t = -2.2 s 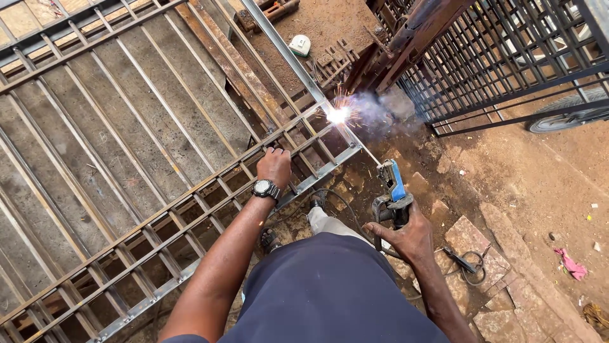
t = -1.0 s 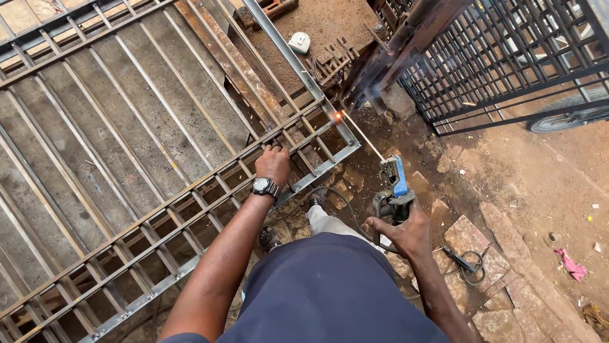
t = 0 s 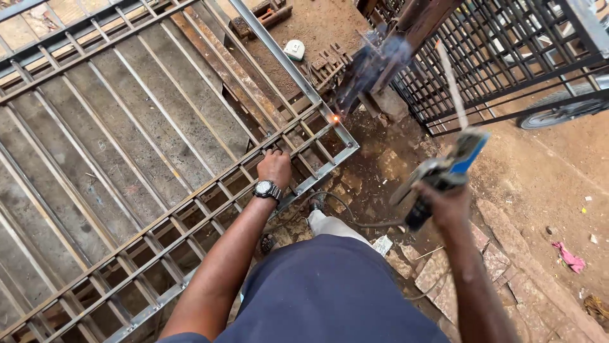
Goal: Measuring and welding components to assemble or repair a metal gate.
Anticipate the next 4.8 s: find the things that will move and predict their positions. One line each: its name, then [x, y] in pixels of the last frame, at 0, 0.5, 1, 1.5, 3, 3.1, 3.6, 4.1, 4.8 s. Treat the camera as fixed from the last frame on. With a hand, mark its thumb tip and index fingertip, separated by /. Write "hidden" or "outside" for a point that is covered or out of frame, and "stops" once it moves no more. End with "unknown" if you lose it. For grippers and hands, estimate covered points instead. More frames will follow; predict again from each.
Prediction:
blue and black welding electrode holder: [445, 175] outside outside outside stops
white and green tape measure: [294, 50] [294, 50] [294, 50] [298, 54] [310, 55] [307, 53] [300, 51] [296, 51] [300, 32]
left hand: [284, 163]/[284, 161] [286, 164]/[287, 162] [289, 177]/[285, 165] [283, 114]/[275, 106] [178, 18]/[178, 14] [176, 18]/[176, 11] [179, 19]/[178, 14] [177, 17]/[176, 12] [175, 22]/[174, 17]
right hand: [412, 184]/[431, 167] outside outside [304, 64]/[294, 47] [303, 60]/[306, 53] [302, 57]/[303, 51] [295, 54]/[296, 50] [292, 53]/[292, 49] [296, 39]/[299, 27]

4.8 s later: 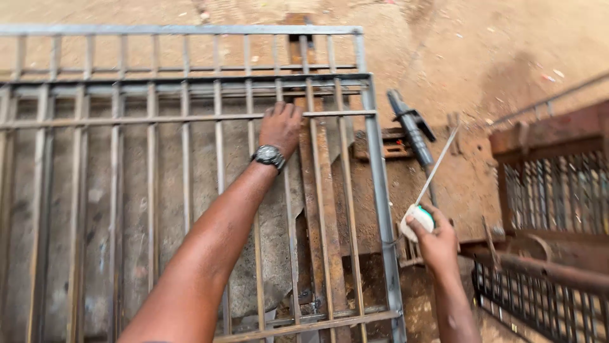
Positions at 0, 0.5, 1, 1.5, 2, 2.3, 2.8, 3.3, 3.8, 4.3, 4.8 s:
blue and black welding electrode holder: [409, 126] [432, 143] [465, 167] [515, 205] [443, 223] [438, 222] [432, 221] stops
white and green tape measure: [417, 222] [410, 216] [404, 210] [397, 205] stops

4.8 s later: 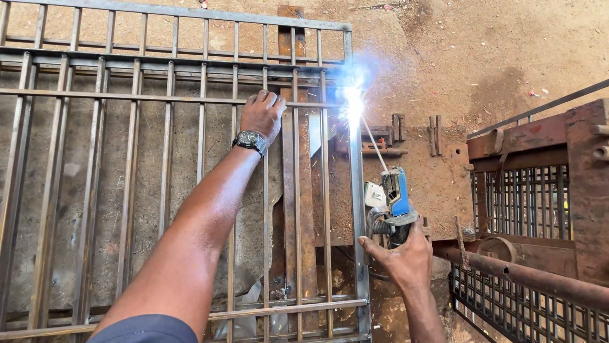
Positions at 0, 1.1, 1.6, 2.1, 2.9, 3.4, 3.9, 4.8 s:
blue and black welding electrode holder: [398, 205] [399, 204] [395, 203] [451, 240] hidden hidden hidden outside
white and green tape measure: [375, 195] [375, 195] [375, 195] [375, 195] [404, 194] outside outside outside
left hand: [276, 107]/[281, 97] [274, 105]/[278, 97] [274, 106]/[278, 97] [279, 105]/[279, 100] [392, 204]/[396, 179] outside outside outside
right hand: [363, 242]/[405, 207] [364, 238]/[416, 213] [361, 238]/[403, 207] [402, 258]/[433, 242] unknown

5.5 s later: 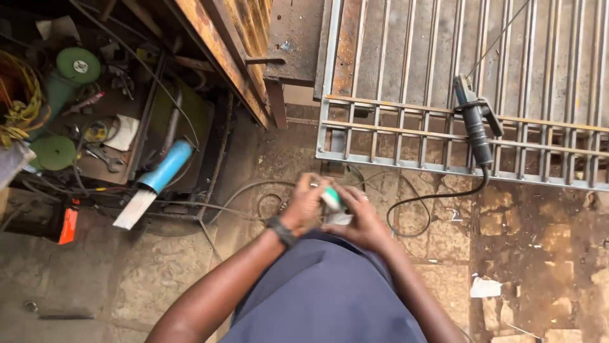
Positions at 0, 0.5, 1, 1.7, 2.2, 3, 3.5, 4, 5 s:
white and green tape measure: [332, 198] [360, 232] [354, 231] [354, 228] [354, 229] [366, 203] stops
left hand: [324, 183]/[321, 181] [331, 124]/[326, 130] [329, 124]/[331, 116] [330, 122]/[330, 114] [329, 120]/[329, 115] [331, 120]/[330, 100] [331, 120]/[332, 100] [331, 121]/[332, 97] [325, 119]/[326, 96]
right hand: [331, 229]/[334, 192] [351, 233]/[358, 222] [346, 224]/[355, 218] [348, 220]/[354, 217] [348, 222]/[355, 218] [360, 200]/[367, 194] [358, 195]/[365, 191] stops

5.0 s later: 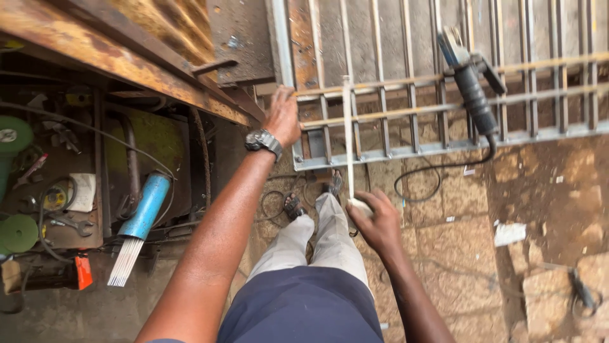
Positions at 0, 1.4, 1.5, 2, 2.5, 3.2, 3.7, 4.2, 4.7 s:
blue and black welding electrode holder: [467, 81] [470, 75] [468, 78] [530, 95] [525, 61] [413, 75] [409, 76] [404, 78] [440, 106]
white and green tape measure: [360, 208] [246, 40] stops
left hand: [297, 123]/[292, 96] [299, 117]/[297, 91] [301, 119]/[298, 90] [293, 126]/[294, 96] [296, 124]/[298, 99] [295, 123]/[298, 97] [300, 126]/[306, 106] [380, 119]/[365, 90] [384, 119]/[365, 90]
right hand: [350, 208]/[359, 195] [478, 105]/[503, 82] [475, 114]/[493, 81] [499, 136]/[519, 113] [460, 108]/[477, 82] [409, 111]/[427, 83] [407, 109]/[427, 84] [408, 110]/[422, 82] [451, 139]/[457, 110]

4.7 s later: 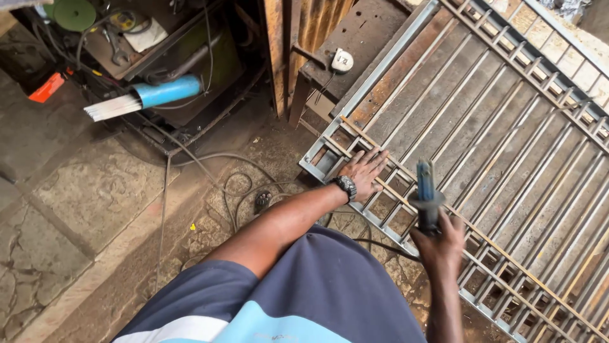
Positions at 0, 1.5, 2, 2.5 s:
blue and black welding electrode holder: [426, 198] [362, 195] [356, 191] [356, 193]
right hand: [411, 233]/[430, 218] [326, 222]/[357, 210] [322, 219]/[354, 200] [321, 222]/[355, 201]

